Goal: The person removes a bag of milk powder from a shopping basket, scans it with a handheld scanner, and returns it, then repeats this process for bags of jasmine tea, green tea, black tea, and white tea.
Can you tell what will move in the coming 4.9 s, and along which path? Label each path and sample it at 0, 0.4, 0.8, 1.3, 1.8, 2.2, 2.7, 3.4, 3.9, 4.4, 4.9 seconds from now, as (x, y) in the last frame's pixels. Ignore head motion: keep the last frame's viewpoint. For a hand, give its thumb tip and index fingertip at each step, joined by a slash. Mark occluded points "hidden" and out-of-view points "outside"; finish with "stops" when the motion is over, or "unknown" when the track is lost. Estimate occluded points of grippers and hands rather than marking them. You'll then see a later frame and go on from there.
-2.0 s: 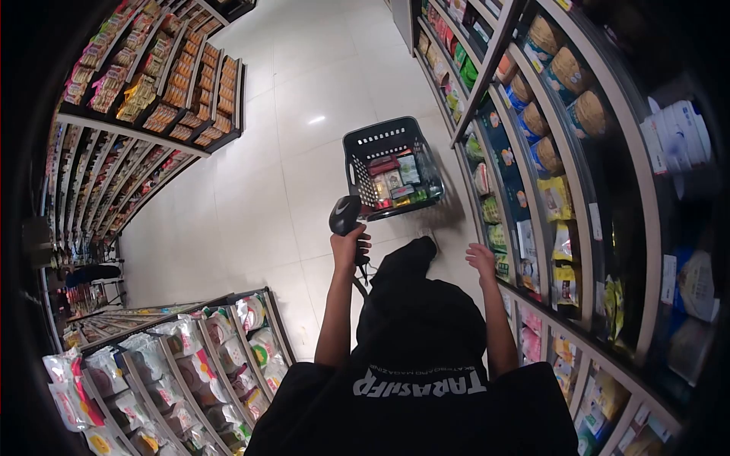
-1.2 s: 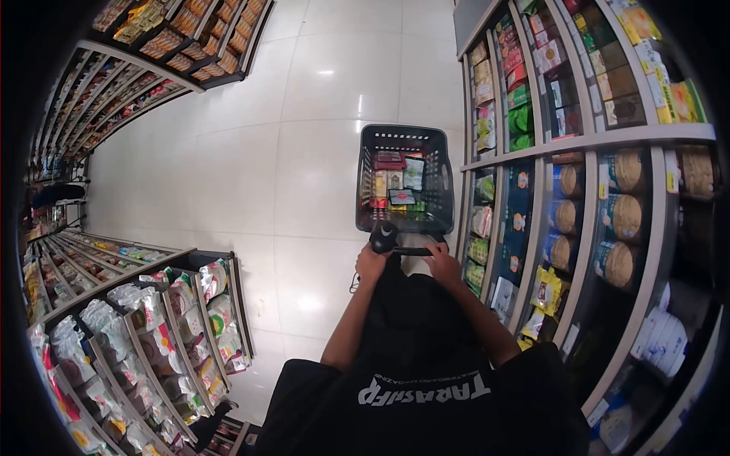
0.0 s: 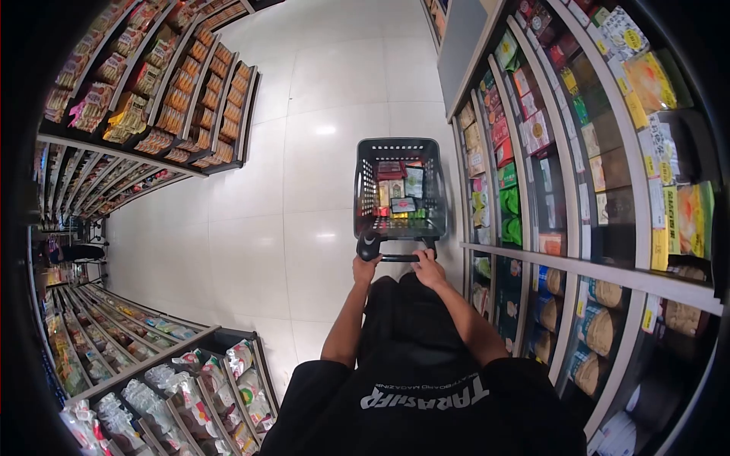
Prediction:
black handheld barcode scanner: (368, 245) (367, 200) (374, 167) (372, 144) (367, 135) (373, 142) (356, 144) (365, 66) (420, 73) (458, 75) (459, 78)
dark wheeled shopping basket: (399, 190) (397, 149) (393, 117) (398, 103) (390, 111) stops
blue and white jasmine tea bag: (403, 205) (403, 205) (403, 205) (403, 205) (403, 205) (402, 154) (408, 151) (414, 72) (479, 110) (532, 112) (534, 116)
left hand: (381, 256)/(374, 255) (379, 210)/(373, 211) (383, 173)/(375, 175) (382, 150)/(375, 156) (369, 139)/(360, 140) (372, 144)/(368, 140) (361, 145)/(358, 144) (374, 68)/(376, 70) (430, 89)/(430, 85) (480, 99)/(477, 95) (479, 120)/(479, 96)
right hand: (413, 264)/(415, 253) (411, 218)/(414, 207) (419, 179)/(417, 169) (424, 149)/(418, 143) (427, 141)/(424, 141) (407, 158)/(409, 162) (415, 153)/(421, 151) (440, 50)/(437, 57) (539, 109)/(528, 110) (517, 157)/(520, 151) (525, 169)/(532, 162)

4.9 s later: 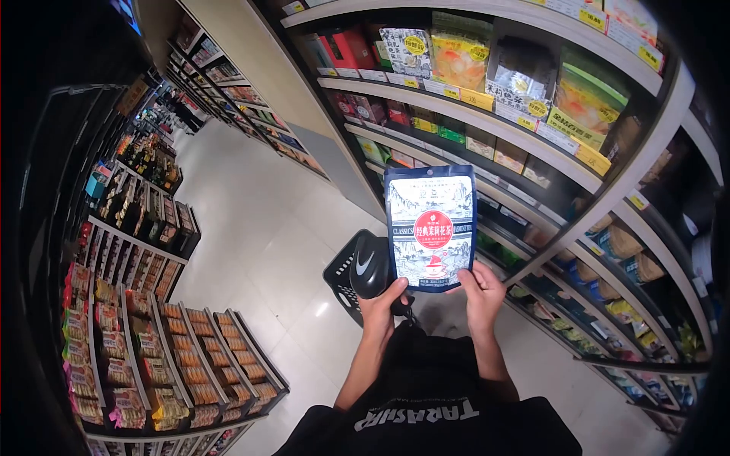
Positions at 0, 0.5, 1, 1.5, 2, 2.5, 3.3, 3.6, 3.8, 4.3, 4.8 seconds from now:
black handheld barcode scanner: (370, 266) (362, 281) (362, 284) (367, 284) (373, 278) (382, 272) (384, 271) (383, 273) (382, 274) (373, 266) (350, 230)
blue and white jasmine tea bag: (431, 229) (428, 238) (428, 240) (432, 240) (437, 237) (445, 235) (445, 238) (442, 239) (441, 239) (432, 234) (406, 204)
left hand: (407, 279)/(391, 259) (402, 290)/(385, 271) (400, 291)/(385, 273) (403, 291)/(387, 275) (415, 294)/(393, 272) (424, 289)/(405, 265) (425, 290)/(406, 265) (424, 289)/(406, 269) (421, 290)/(403, 268) (412, 284)/(396, 262) (385, 247)/(374, 230)
right hand: (462, 269)/(461, 256) (457, 279)/(457, 270) (448, 297)/(459, 264) (444, 291)/(454, 264) (444, 291)/(460, 260) (448, 286)/(466, 259) (450, 287)/(465, 259) (450, 289)/(465, 260) (447, 287)/(462, 260) (439, 283)/(455, 254) (436, 249)/(438, 230)

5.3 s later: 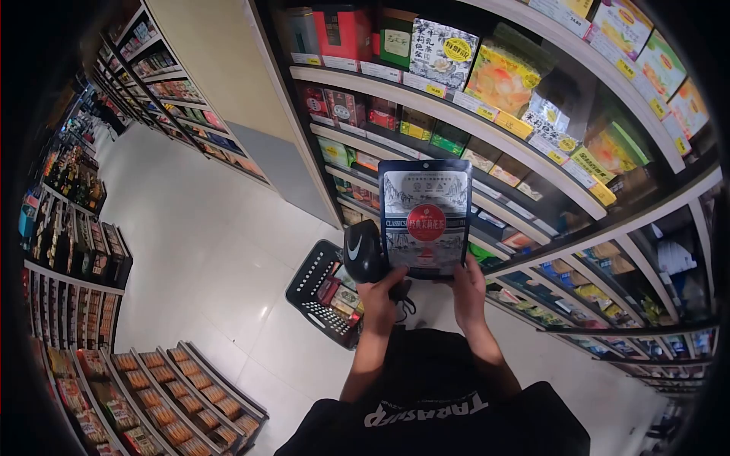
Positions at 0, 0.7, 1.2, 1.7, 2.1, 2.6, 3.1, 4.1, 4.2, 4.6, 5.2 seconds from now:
black handheld barcode scanner: (364, 252) (362, 232) (339, 245) (325, 257) (319, 261) (325, 258) (324, 263) (433, 311) (443, 316) (359, 278) (342, 273)
blue and white jasmine tea bag: (425, 220) (429, 213) (403, 219) (395, 221) (382, 224) (387, 224) (385, 224) (433, 241) (434, 241) (446, 249) (418, 241)
left hand: (403, 271)/(390, 253) (396, 260)/(383, 238) (366, 267)/(354, 245) (358, 273)/(340, 250) (353, 272)/(335, 257) (358, 271)/(340, 253) (358, 273)/(340, 256) (424, 307)/(421, 291) (431, 313)/(431, 297) (392, 284)/(373, 269) (379, 283)/(357, 264)
right hand: (458, 265)/(452, 249) (447, 259)/(444, 249) (426, 265)/(425, 259) (418, 271)/(414, 257) (414, 265)/(405, 260) (418, 268)/(412, 262) (424, 268)/(410, 251) (474, 267)/(433, 255) (474, 265)/(435, 255) (477, 263)/(457, 249) (445, 256)/(438, 246)

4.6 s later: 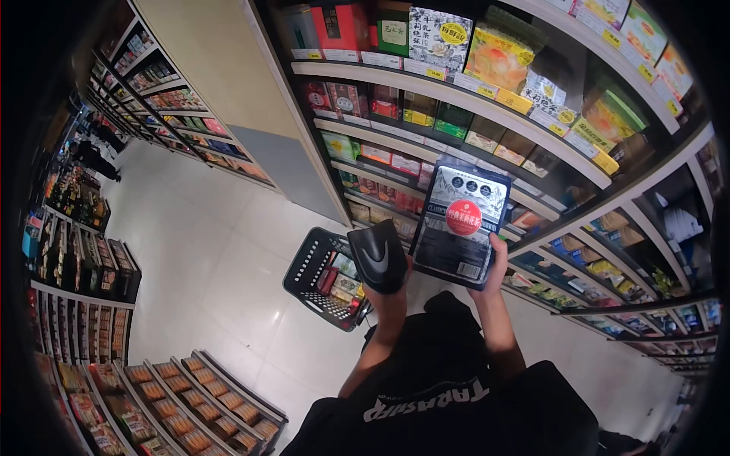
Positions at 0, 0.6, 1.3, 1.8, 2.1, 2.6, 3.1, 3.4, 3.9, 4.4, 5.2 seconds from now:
black handheld barcode scanner: (379, 256) (360, 253) (434, 285) (414, 278) (377, 257) (411, 248) (427, 244) (420, 238) (420, 225) (401, 235) (360, 266)
blue and white jasmine tea bag: (462, 222) (434, 216) (461, 205) (452, 217) (430, 234) (461, 260) (501, 221) (502, 210) (510, 212) hidden hidden
left hand: (413, 260)/(392, 247) (398, 261)/(375, 244) (441, 309)/(434, 286) (430, 293)/(420, 278) (400, 264)/(384, 250) (425, 264)/(425, 247) (438, 247)/(441, 248) (433, 239)/(433, 243) (434, 225)/(434, 230) (417, 233)/(416, 236) (378, 263)/(380, 264)
right hand: (494, 234)/(472, 222) (462, 229)/(454, 220) (482, 224)/(477, 217) (471, 237)/(468, 228) (444, 259)/(447, 243) (498, 264)/(517, 213) (530, 243)/(526, 226) (519, 228)/(518, 215) (518, 213)/(521, 205) (518, 206)/(524, 206) (415, 231)/(407, 210)

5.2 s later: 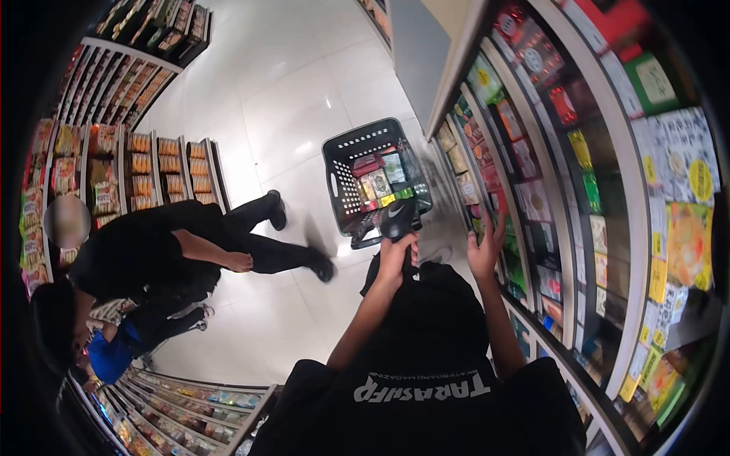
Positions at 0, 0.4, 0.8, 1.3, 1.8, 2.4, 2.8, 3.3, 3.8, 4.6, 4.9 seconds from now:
black handheld barcode scanner: (398, 220) (330, 203) (342, 213) (341, 211) (315, 182) (399, 180) (461, 247) (494, 290) (502, 300) (494, 309) (496, 310)
red and white black tea bag: (366, 165) (366, 165) (366, 165) (370, 165) (365, 153) (456, 213) (507, 269) (520, 303) (524, 316) (519, 319) (520, 323)
left hand: (416, 235)/(417, 236) (347, 209)/(346, 211) (350, 214)/(347, 217) (350, 208)/(345, 211) (330, 185)/(331, 185) (415, 217)/(420, 192) (477, 290)/(479, 254) (496, 328)/(505, 297) (500, 338)/(508, 310) (495, 343)/(500, 321) (494, 345)/(500, 323)
right hand: (474, 234)/(487, 212) (402, 194)/(401, 186) (374, 166)/(376, 168) (376, 165)/(376, 168) (386, 159)/(379, 162) (463, 254)/(424, 248) (520, 324)/(498, 293) (505, 355)/(513, 336) (506, 366)/(514, 349) (502, 366)/(508, 350) (503, 369)/(509, 354)

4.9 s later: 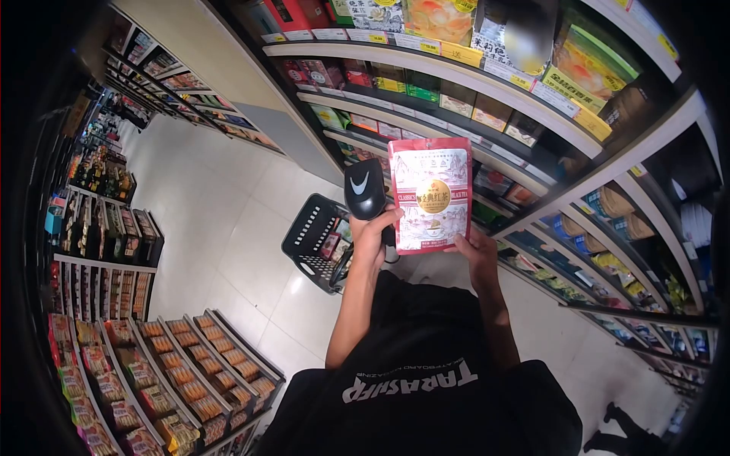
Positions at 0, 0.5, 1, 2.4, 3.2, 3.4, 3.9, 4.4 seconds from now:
black handheld barcode scanner: (365, 189) (362, 194) (466, 259) (382, 233) (429, 270) (441, 280) stops
red and white black tea bag: (432, 196) (429, 198) (449, 208) (452, 224) (476, 213) (475, 213) (474, 216) (468, 217)
left hand: (402, 213)/(388, 197) (402, 215)/(384, 194) (457, 261)/(455, 241) (416, 254)/(404, 235) (437, 297)/(432, 281) (444, 310)/(439, 292) (445, 311)/(441, 293) (444, 305)/(439, 290)
right hand: (457, 235)/(450, 221) (457, 236)/(467, 210) (468, 242)/(451, 227) (473, 218)/(460, 212) (501, 218)/(492, 208) (500, 218)/(490, 208) (499, 220)/(489, 210) (491, 220)/(483, 211)

